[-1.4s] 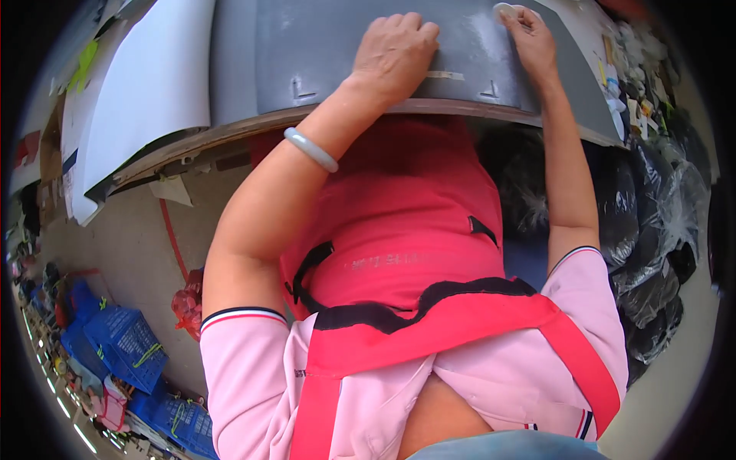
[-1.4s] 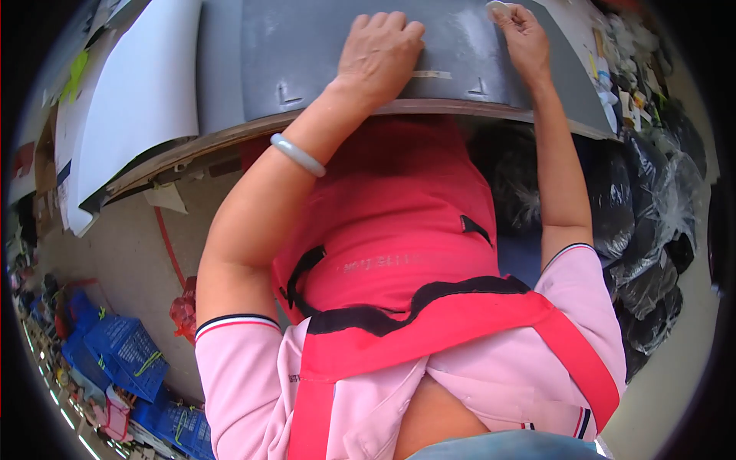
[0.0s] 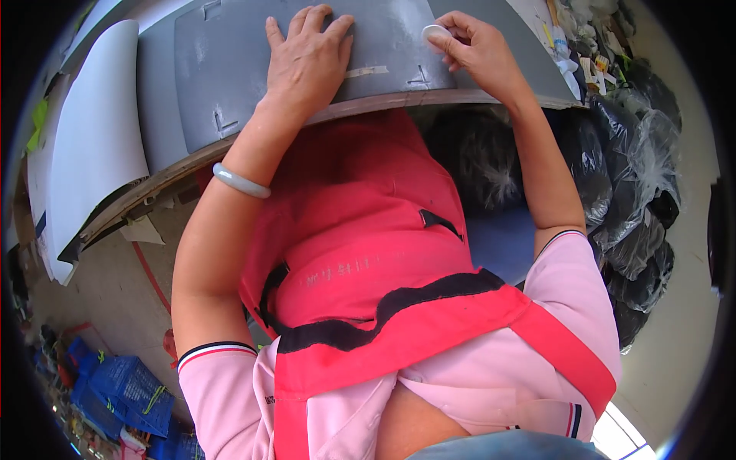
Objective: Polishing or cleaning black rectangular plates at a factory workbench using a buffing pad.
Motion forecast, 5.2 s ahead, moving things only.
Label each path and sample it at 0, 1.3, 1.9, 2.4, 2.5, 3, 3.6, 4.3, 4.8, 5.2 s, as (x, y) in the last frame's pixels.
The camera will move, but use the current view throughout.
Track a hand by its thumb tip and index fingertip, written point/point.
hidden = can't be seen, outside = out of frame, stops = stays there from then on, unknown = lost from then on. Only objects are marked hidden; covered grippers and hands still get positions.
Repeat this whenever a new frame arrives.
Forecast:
small white oval pad: (435, 36) outside (220, 1) (226, 4) (227, 4) (231, 33) (235, 111) (253, 68) outside outside
dark rectangular plate with corner slots: (313, 52) (313, 52) (313, 52) (313, 52) (313, 52) (313, 52) (313, 52) (313, 52) (313, 52) (310, 32)
left hand: (347, 36)/(347, 17) (348, 41)/(347, 17) (356, 39)/(349, 14) (359, 37)/(349, 14) (358, 38)/(349, 16) (360, 41)/(351, 23) (364, 40)/(354, 17) (360, 31)/(352, 6) (349, 33)/(343, 11) (347, 35)/(346, 15)
right hand: (429, 39)/(429, 37) outside outside outside outside (226, 29)/(230, 25) (237, 104)/(238, 94) (260, 66)/(261, 55) outside outside

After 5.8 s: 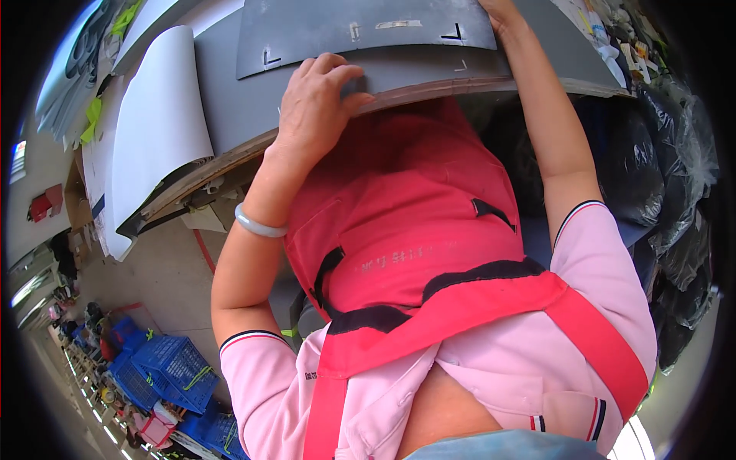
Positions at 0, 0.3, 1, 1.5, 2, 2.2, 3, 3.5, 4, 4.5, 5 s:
dark rectangular plate with corner slots: (368, 14) (365, 19) (360, 29) (359, 33) (358, 33) (358, 35) (358, 38) (356, 39) (358, 41) (357, 40) (358, 31)
left hand: (368, 91)/(366, 69) (352, 95)/(347, 82) (330, 98)/(332, 89) (327, 100)/(327, 92) (322, 96)/(326, 90) (323, 98)/(325, 92) (315, 103)/(313, 97) (315, 99)/(314, 97) (319, 104)/(314, 99) (316, 109)/(314, 105) (357, 88)/(369, 75)

